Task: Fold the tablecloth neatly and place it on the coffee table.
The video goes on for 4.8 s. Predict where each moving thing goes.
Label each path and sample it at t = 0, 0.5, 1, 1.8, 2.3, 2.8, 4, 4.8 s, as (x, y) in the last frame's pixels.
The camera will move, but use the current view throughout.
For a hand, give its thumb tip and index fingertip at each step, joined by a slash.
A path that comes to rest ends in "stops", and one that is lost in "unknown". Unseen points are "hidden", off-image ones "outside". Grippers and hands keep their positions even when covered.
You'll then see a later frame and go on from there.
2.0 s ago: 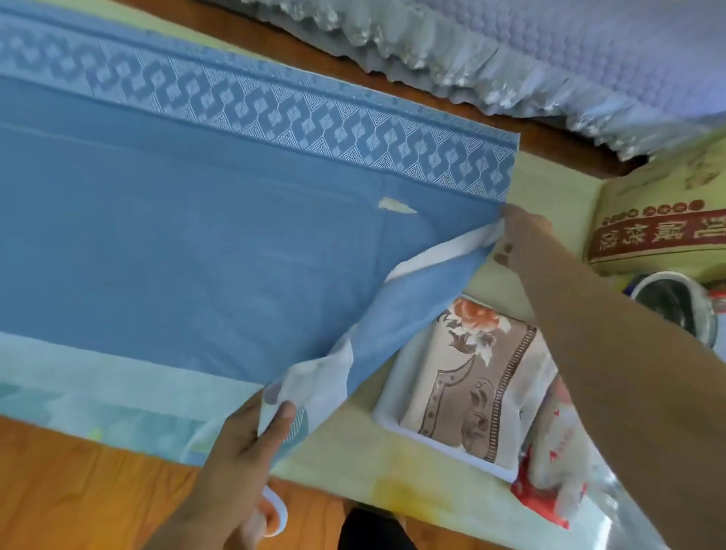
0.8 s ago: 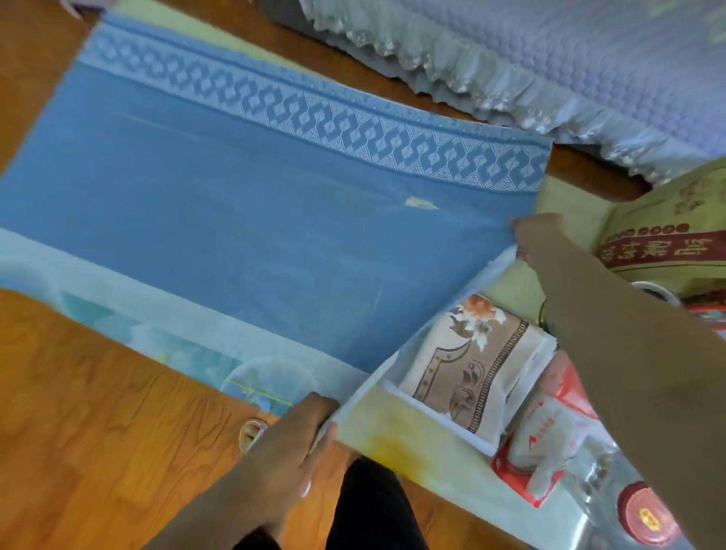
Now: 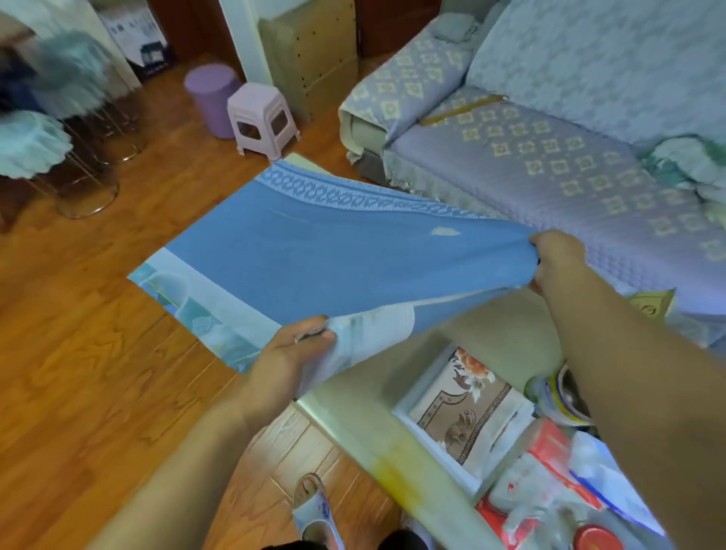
blue patterned tablecloth: (323, 261) (460, 324) (439, 366) (280, 274) (286, 272) (292, 264) (285, 242) (282, 236)
left hand: (333, 333)/(312, 352) (527, 458)/(508, 459) (455, 486)/(461, 488) (177, 271)/(179, 274) (195, 266)/(194, 265) (181, 259)/(182, 265) (228, 222)/(220, 226) (226, 220)/(221, 225)

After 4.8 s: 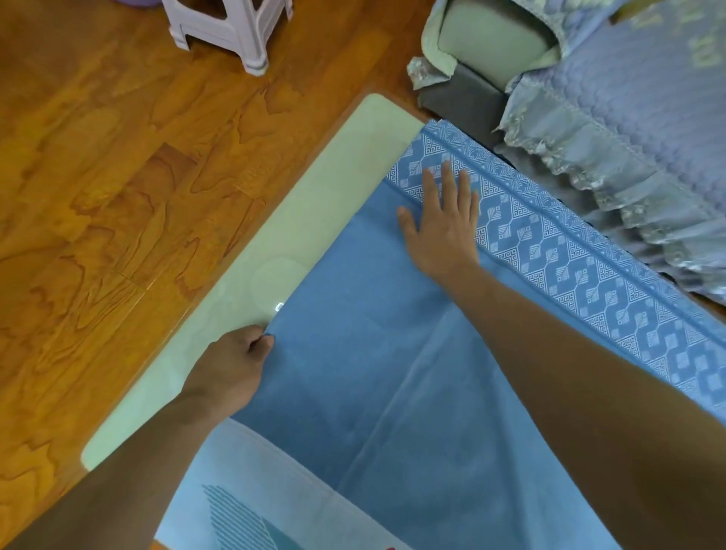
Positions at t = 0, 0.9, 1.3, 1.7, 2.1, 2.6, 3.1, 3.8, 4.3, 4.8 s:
blue patterned tablecloth: (454, 397) (451, 387) (451, 393) (447, 405) (443, 403) (440, 405) (449, 399) (444, 380) (445, 383) (452, 378)
left hand: (269, 331)/(266, 359) (260, 338)/(260, 341) (252, 344)/(251, 350) (217, 378)/(218, 388) (216, 370)/(220, 367) (224, 371)/(218, 378) (269, 323)/(272, 337) (273, 311)/(271, 334) (269, 319)/(270, 325) (282, 304)/(286, 321)
right hand: (405, 210)/(429, 176) (399, 198)/(399, 186) (379, 203)/(384, 169) (363, 239)/(387, 204) (370, 233)/(395, 197) (407, 218)/(433, 187) (439, 215)/(461, 184) (480, 173)/(496, 159) (495, 166)/(506, 156) (519, 171)/(525, 170)

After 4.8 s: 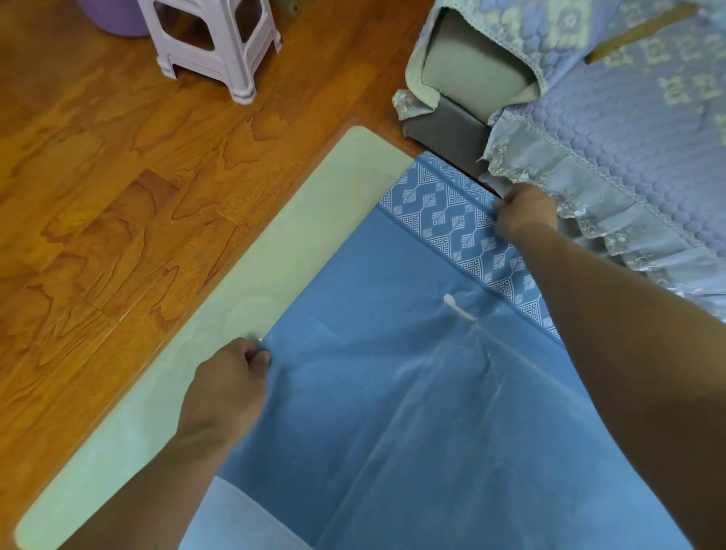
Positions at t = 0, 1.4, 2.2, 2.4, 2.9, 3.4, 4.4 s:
blue patterned tablecloth: (442, 425) (459, 462) (478, 498) (481, 493) (477, 501) (482, 487) (477, 489)
left hand: (258, 347)/(261, 367) outside/(94, 543) outside (103, 549)/(118, 536) (130, 547)/(129, 549) (110, 546)/(112, 535) outside/(99, 539)
right hand: (504, 204)/(510, 203) outside outside outside unknown

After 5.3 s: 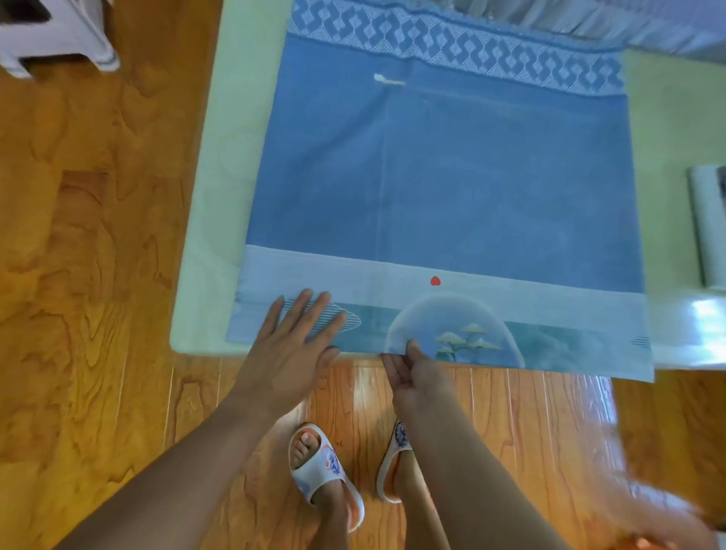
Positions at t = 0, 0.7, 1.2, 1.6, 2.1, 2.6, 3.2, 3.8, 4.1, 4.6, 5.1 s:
blue patterned tablecloth: (448, 193) (431, 184) (431, 184) (431, 184) (431, 184) (431, 184) (431, 184) (431, 184) (431, 184) (440, 193) (441, 192)
left hand: (331, 345)/(336, 315) (324, 368)/(341, 313) (522, 336)/(507, 306) (562, 334)/(549, 304) (583, 206)/(576, 194) (558, 190)/(556, 162) (556, 190)/(555, 161) (574, 201)/(559, 173) (491, 410)/(463, 376) (474, 365)/(480, 370) (451, 348)/(455, 357)
right hand: (402, 340)/(397, 341) (359, 322)/(369, 287) (572, 347)/(592, 319) (629, 348)/(648, 315) (611, 198)/(627, 176) (612, 66)/(627, 53) (598, 63)/(615, 42) (590, 257)/(587, 232) (677, 311)/(680, 299) (584, 351)/(579, 356) (597, 338)/(575, 336)

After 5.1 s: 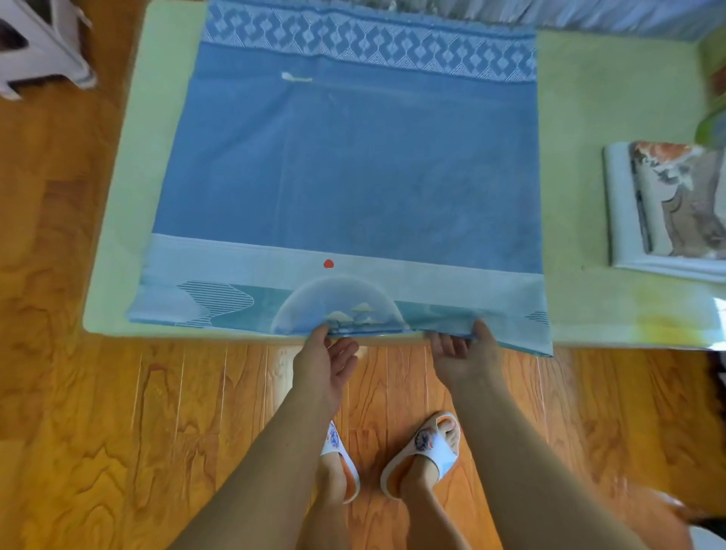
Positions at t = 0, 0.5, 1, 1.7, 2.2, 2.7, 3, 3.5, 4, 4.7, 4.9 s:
blue patterned tablecloth: (357, 181) (362, 182) (369, 175) (414, 241) (386, 183) (375, 205) (377, 199) (387, 185) (398, 182) (377, 173) (377, 173)
left hand: (331, 324)/(340, 334) (204, 301)/(200, 290) (137, 300)/(134, 270) (152, 342)/(172, 331) (212, 56)/(227, 62) (381, 115)/(372, 101) (379, 109)/(373, 110) (384, 89)/(384, 96) (389, 102)/(380, 88) (284, 122)/(274, 103) (218, 124)/(200, 100)
right hand: (471, 313)/(459, 313) (501, 306)/(492, 306) (620, 288)/(618, 281) outside (540, 11)/(534, 27) (543, 139)/(543, 140) (541, 136)/(538, 147) (548, 135)/(544, 146) (547, 134)/(544, 144) (307, 123)/(311, 102) (303, 122)/(310, 100)

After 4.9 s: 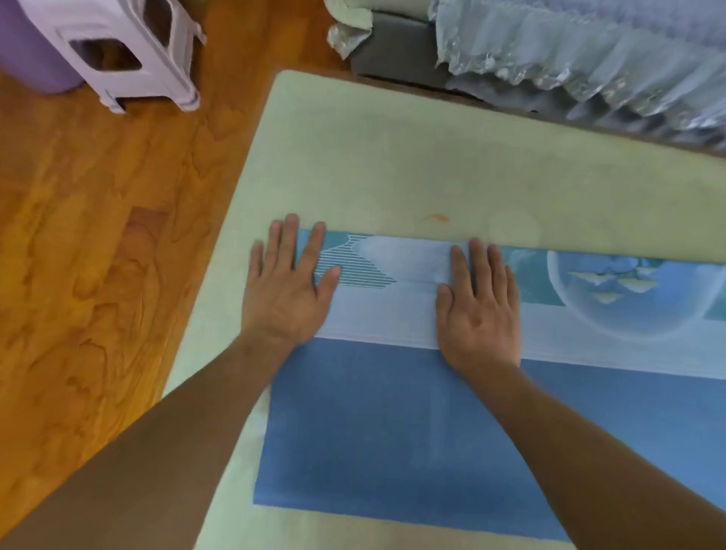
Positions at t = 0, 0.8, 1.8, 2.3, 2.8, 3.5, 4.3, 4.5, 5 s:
blue patterned tablecloth: (544, 386) (544, 386) (544, 386) (544, 386) (544, 386) (544, 386) (534, 383) (528, 383) (585, 415)
left hand: (334, 268)/(316, 226) (412, 434)/(398, 379) (690, 495)/(681, 437) (682, 495)/(680, 436) (595, 479)/(589, 428) (310, 459)/(271, 434) (316, 508)/(324, 485) (309, 496)/(325, 473) (442, 541)/(444, 485)
right hand: (448, 286)/(462, 249) (444, 450)/(451, 409) outside outside outside (529, 432)/(550, 388) (526, 431)/(544, 385) (568, 422)/(581, 379) (559, 426)/(566, 378)

